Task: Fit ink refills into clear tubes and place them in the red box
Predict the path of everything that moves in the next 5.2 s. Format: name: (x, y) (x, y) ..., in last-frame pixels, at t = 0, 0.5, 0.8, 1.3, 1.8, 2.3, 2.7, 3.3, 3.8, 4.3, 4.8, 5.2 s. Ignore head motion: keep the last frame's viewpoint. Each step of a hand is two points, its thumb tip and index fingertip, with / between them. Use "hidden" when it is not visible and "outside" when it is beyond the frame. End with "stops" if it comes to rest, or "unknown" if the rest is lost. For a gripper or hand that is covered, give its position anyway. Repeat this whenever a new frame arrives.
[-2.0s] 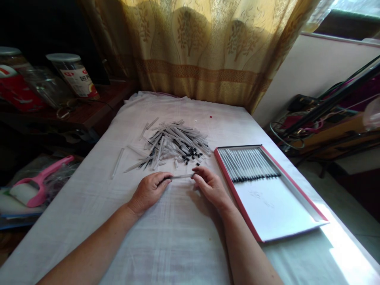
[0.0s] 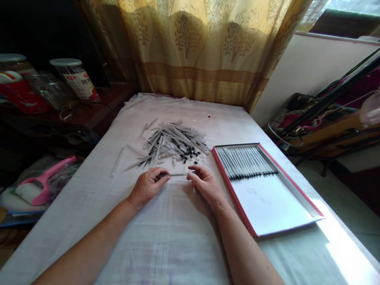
clear pen tube: (177, 175) (188, 167) (191, 164) (181, 174) (180, 176) (178, 176) (179, 171) (238, 158) hidden hidden hidden hidden
left hand: (169, 177)/(168, 174) (163, 163)/(164, 161) (167, 163)/(168, 158) (163, 165)/(161, 164) (172, 170)/(167, 170) (172, 169)/(166, 170) (167, 166)/(165, 163) (169, 169)/(167, 164) (169, 169)/(167, 165) (166, 167)/(166, 165) (128, 146)/(127, 139) (147, 130)/(143, 124)
right hand: (189, 173)/(187, 171) (199, 171)/(196, 169) (203, 171)/(198, 168) (194, 177)/(190, 176) (191, 181)/(186, 178) (189, 180)/(184, 179) (195, 175)/(191, 175) (241, 161)/(239, 160) (236, 157)/(234, 158) (191, 137)/(191, 130) (171, 121)/(173, 119) (175, 123)/(177, 126)

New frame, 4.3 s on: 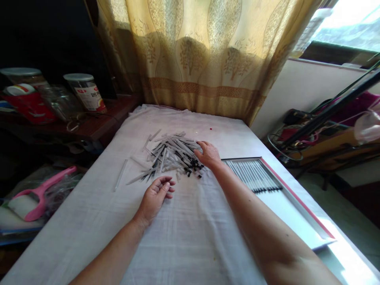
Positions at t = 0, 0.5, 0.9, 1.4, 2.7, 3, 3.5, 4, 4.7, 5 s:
clear pen tube: hidden hidden hidden hidden hidden hidden (176, 185) (168, 178) stops
pile of clear tubes and pen parts: (173, 155) (173, 157) (172, 158) (173, 161) (173, 164) (177, 163) stops
left hand: (172, 182)/(171, 179) (133, 158)/(132, 151) (151, 141)/(147, 135) (169, 146)/(167, 141) (145, 184)/(138, 169) (158, 183)/(153, 167) (163, 190)/(165, 179) (159, 186)/(159, 182) stops
right hand: (195, 150)/(195, 143) (176, 133)/(177, 131) (179, 135)/(181, 137) (174, 147)/(179, 149) (202, 169)/(201, 167) (207, 173)/(205, 171) (192, 187)/(187, 186) (202, 164)/(199, 165) (226, 163)/(222, 165) (221, 166)/(217, 171)

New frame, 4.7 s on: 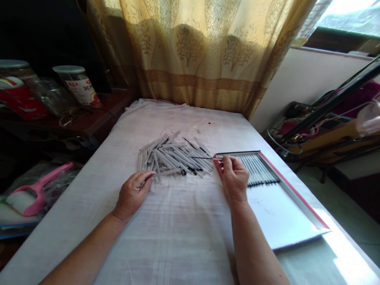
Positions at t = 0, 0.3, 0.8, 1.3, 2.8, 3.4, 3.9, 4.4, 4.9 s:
clear pen tube: (166, 173) (167, 173) (168, 176) (168, 176) (177, 185) (178, 188) (178, 186) stops
black ink refill: (205, 158) (202, 164) (198, 169) (190, 169) hidden hidden hidden hidden hidden
left hand: (153, 179)/(155, 174) (153, 179)/(155, 175) (154, 180)/(157, 176) (159, 185)/(161, 180) (163, 190)/(167, 185) (164, 192)/(169, 187) (164, 191)/(168, 186) (165, 192)/(168, 185) (166, 193)/(165, 184)
right hand: (223, 157)/(219, 160) (218, 160)/(214, 165) (210, 164)/(206, 168) (195, 173)/(190, 169) (192, 186)/(189, 182) (193, 184)/(191, 193) (193, 186)/(191, 184) (192, 186)/(190, 190) (194, 184)/(193, 187)

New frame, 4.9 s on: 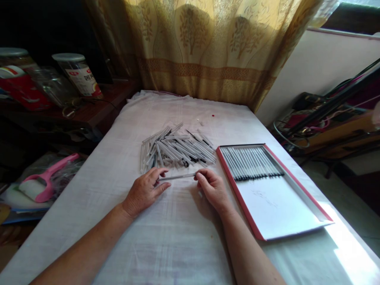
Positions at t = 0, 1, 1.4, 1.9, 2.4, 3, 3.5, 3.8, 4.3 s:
clear pen tube: (178, 177) (186, 170) (190, 165) (189, 170) (185, 177) (185, 180) (249, 151) (244, 159) hidden
left hand: (169, 182)/(168, 174) (168, 155)/(174, 153) (169, 161)/(170, 159) (167, 171)/(168, 169) (172, 177)/(175, 174) (174, 181)/(177, 178) (174, 178)/(175, 169) (174, 179)/(176, 173) (174, 180)/(177, 173)
right hand: (197, 174)/(195, 178) (201, 170)/(199, 171) (207, 166)/(204, 168) (208, 168)/(205, 170) (198, 181)/(193, 178) (196, 181)/(191, 182) (254, 158)/(252, 157) (245, 162)/(244, 162) (238, 157)/(236, 157)

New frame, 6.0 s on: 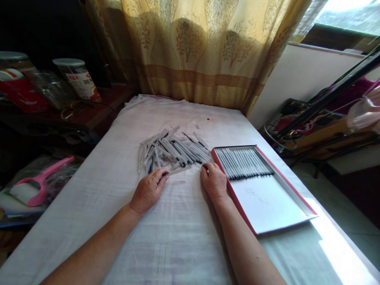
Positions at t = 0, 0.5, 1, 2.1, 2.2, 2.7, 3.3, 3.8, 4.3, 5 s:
clear pen tube: (177, 170) (176, 170) (179, 172) (170, 167) (170, 169) (174, 169) (174, 169) (177, 170) (180, 174) (181, 177)
black ink refill: (198, 164) (209, 164) (208, 166) hidden hidden hidden hidden hidden hidden hidden
left hand: (166, 177)/(169, 174) (166, 176)/(168, 173) (167, 178)/(170, 175) (166, 176)/(168, 170) (166, 176)/(168, 170) (166, 176)/(170, 171) (166, 176)/(169, 171) (167, 177)/(171, 172) (170, 180)/(174, 175) (171, 182)/(176, 177)
right hand: (205, 168)/(202, 167) (229, 162)/(228, 163) (230, 160)/(229, 161) (182, 168)/(178, 163) (178, 168)/(176, 163) (191, 174)/(188, 170) (188, 168)/(185, 165) (191, 167)/(189, 167) (196, 172)/(194, 171) (194, 176)/(193, 182)

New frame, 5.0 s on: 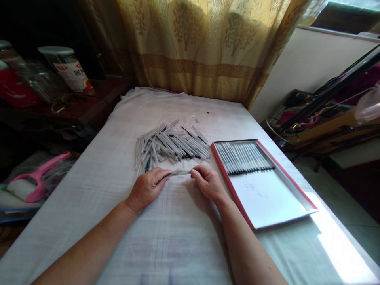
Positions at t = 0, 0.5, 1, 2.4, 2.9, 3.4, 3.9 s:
clear pen tube: (179, 173) (178, 173) (180, 172) (186, 167) (201, 159) (193, 158) (181, 167)
left hand: (168, 178)/(173, 173) (168, 178)/(173, 173) (169, 177)/(168, 174) (178, 170)/(175, 169) (181, 171)/(179, 161) (169, 160)/(169, 157) (157, 161)/(156, 161)
right hand: (192, 171)/(191, 177) (192, 171)/(190, 175) (196, 168)/(194, 170) (203, 163)/(203, 166) (215, 157)/(215, 162) (209, 161)/(205, 162) (198, 166)/(195, 168)

